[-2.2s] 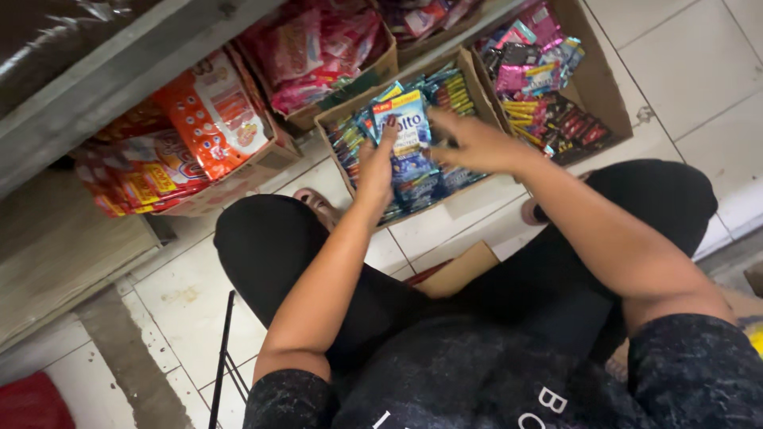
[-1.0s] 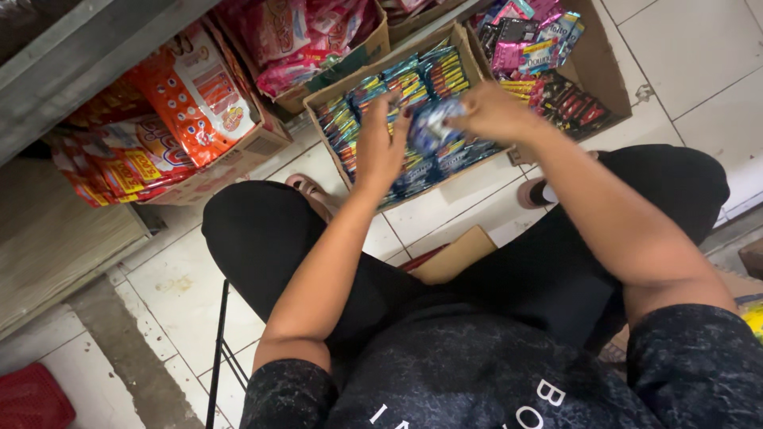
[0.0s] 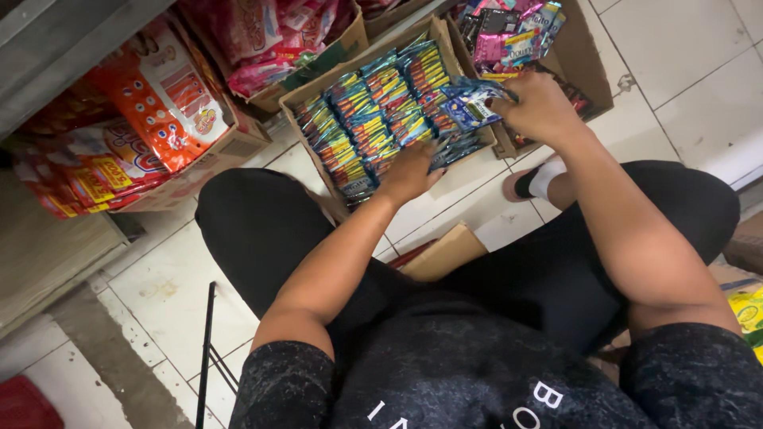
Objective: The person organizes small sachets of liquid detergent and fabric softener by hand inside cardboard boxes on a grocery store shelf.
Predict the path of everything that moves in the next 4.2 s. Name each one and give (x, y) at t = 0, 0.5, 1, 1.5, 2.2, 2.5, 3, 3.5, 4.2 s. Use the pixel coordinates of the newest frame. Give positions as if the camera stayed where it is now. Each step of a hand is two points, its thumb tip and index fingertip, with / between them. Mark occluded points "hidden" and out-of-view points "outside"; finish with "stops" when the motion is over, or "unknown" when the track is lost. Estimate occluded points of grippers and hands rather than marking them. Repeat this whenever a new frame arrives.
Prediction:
blue Molto sachet bundle: (473, 104) (452, 121) (440, 144) (451, 133) (434, 131) (431, 99) (403, 87) (404, 86) (436, 114)
left hand: (445, 171)/(436, 142) (449, 201)/(436, 158) (445, 201)/(436, 160) (441, 186)/(434, 154) (436, 139)/(427, 116) (422, 118)/(420, 118) (396, 110)/(393, 110) (397, 108)/(394, 109) (425, 126)/(416, 117)
right hand: (493, 107)/(503, 100) (473, 116)/(465, 108) (476, 140)/(453, 136) (483, 135)/(461, 130) (456, 124)/(444, 115) (452, 93)/(450, 64) (462, 141)/(451, 133) (458, 146)/(448, 141) (453, 121)/(444, 112)

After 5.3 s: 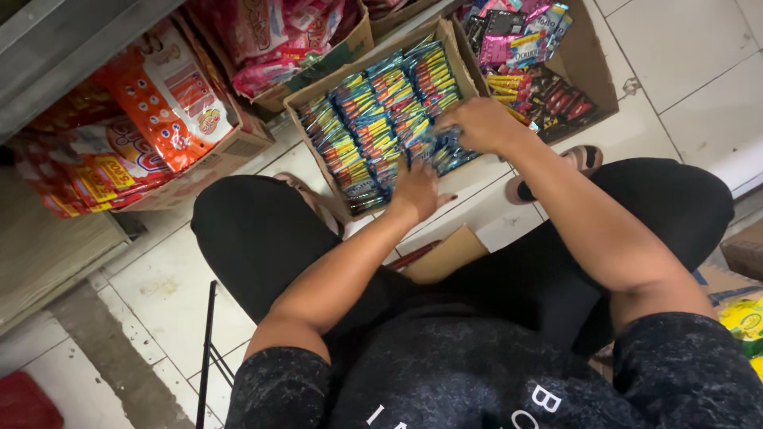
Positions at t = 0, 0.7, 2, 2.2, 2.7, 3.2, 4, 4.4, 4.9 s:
blue Molto sachet bundle: (434, 143) (427, 161) hidden hidden hidden hidden hidden hidden hidden
left hand: (452, 197)/(429, 172) (451, 214)/(434, 177) (420, 175)/(406, 145) (415, 174)/(404, 148) (418, 169)/(405, 141) stops
right hand: (465, 138)/(437, 132) (444, 156)/(441, 158) (431, 157)/(427, 137) (432, 158)/(437, 149) (434, 139)/(434, 136) (422, 141)/(410, 94) (434, 137)/(430, 133) (432, 139)/(421, 116) (431, 145)/(423, 118)

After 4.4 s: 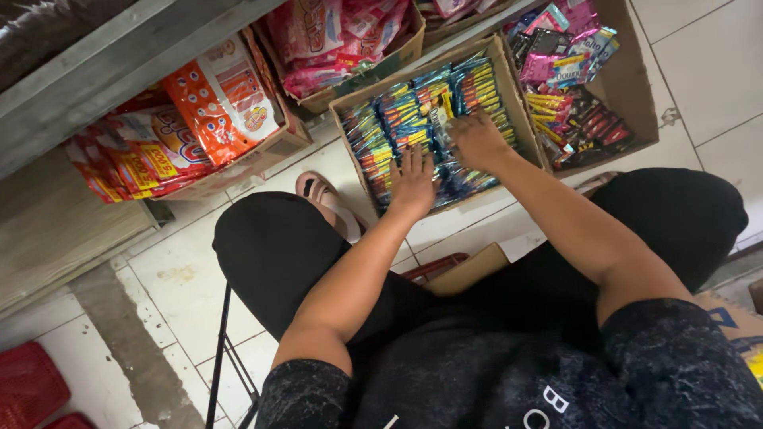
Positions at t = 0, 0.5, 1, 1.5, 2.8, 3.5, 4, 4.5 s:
left hand: (439, 183)/(428, 154) (441, 183)/(427, 152) (442, 182)/(427, 150) (442, 184)/(427, 153) (426, 183)/(408, 152) (427, 172)/(412, 146) (431, 173)/(416, 145) (434, 166)/(415, 137)
right hand: (457, 153)/(448, 129) (456, 159)/(449, 131) (447, 126)/(435, 89) (451, 128)/(441, 113) (448, 191)/(448, 157) (452, 180)/(453, 146) (448, 177)/(451, 143) (435, 156)/(437, 119)

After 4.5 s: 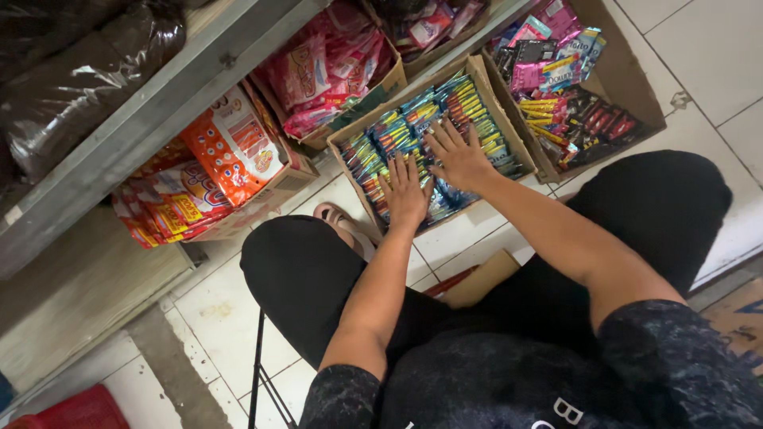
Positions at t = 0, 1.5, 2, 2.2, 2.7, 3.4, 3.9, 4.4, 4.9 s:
left hand: (431, 179)/(409, 154) (427, 174)/(403, 151) (441, 203)/(434, 165) (464, 185)/(465, 150) (438, 161)/(431, 143) (464, 134)/(495, 136) (473, 182)/(454, 144) (468, 183)/(449, 149) (472, 187)/(459, 155)
right hand: (431, 169)/(428, 134) (476, 185)/(470, 152) (457, 220)/(454, 181) (458, 203)/(459, 181) (471, 191)/(450, 157) (565, 118)/(564, 103) (564, 180)/(566, 176) (571, 173)/(573, 163) (575, 123)/(579, 123)

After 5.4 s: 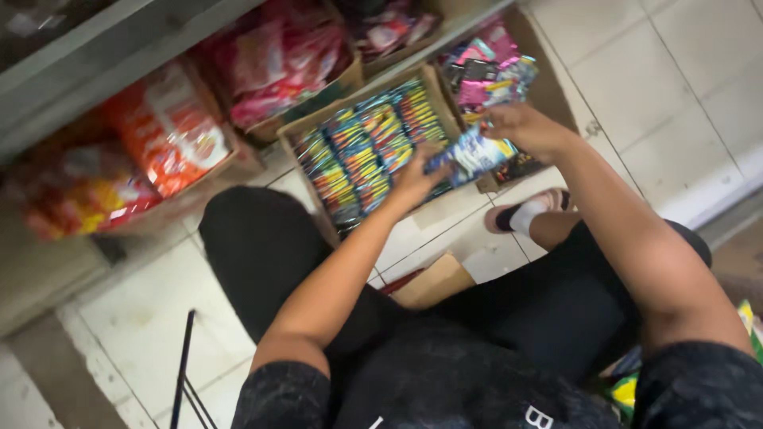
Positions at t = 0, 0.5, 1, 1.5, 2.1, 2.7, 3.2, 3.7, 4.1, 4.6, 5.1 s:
blue Molto sachet: (473, 155) (437, 159) (430, 164) (416, 182) (408, 184) (410, 186) hidden hidden hidden hidden hidden
left hand: (447, 168)/(435, 147) (417, 168)/(414, 161) (415, 203)/(399, 180) (421, 220)/(408, 200) (410, 211)/(399, 207) (394, 196)/(393, 197) (405, 193)/(402, 179) (417, 196)/(410, 165) (484, 157)/(477, 126) (480, 159)/(485, 129) (476, 163)/(480, 134)
right hand: (487, 137)/(478, 121) (446, 158)/(440, 150) (445, 157)/(441, 148) (429, 174)/(417, 170) (426, 175)/(413, 173) (425, 179)/(416, 179) (426, 180)/(419, 180) (460, 161)/(448, 148) (518, 151)/(523, 132) (515, 113)/(534, 109) (505, 95)/(519, 95)

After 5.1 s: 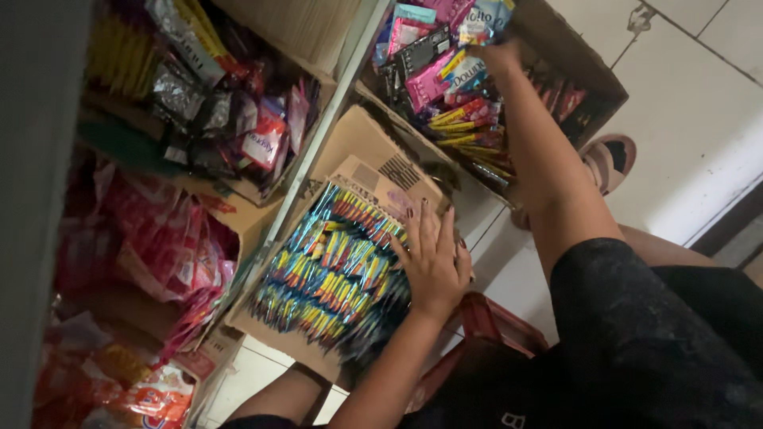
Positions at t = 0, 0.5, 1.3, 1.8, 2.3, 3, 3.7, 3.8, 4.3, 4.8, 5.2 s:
light blue Molto sachet: (484, 20) (513, 61) (381, 314) (331, 299) (334, 293) (326, 281) (344, 315) (346, 314) (346, 312) (361, 313) (392, 334)
blue and pink Downy sachet: (465, 72) (479, 96) (421, 340) (409, 320) (392, 344) (359, 298) (384, 327) (385, 325) (375, 313) (387, 310) (401, 319)
left hand: (461, 248)/(447, 210) (466, 261)/(443, 227) (320, 318)/(358, 272) (338, 310)/(334, 284) (351, 308)/(345, 280) (363, 310)/(352, 285) (354, 325)/(353, 302) (355, 323)/(354, 301) (355, 314)/(362, 299) (373, 305)/(373, 288) (396, 316)/(393, 308)
right hand: (465, 48)/(483, 33) (485, 89)/(492, 73) (420, 319)/(397, 299) (396, 305)/(386, 289) (410, 326)/(402, 316) (387, 324)/(372, 288) (388, 341)/(373, 317) (387, 338)/(374, 314) (396, 306)/(393, 287) (396, 302)/(389, 291) (411, 341)/(391, 319)

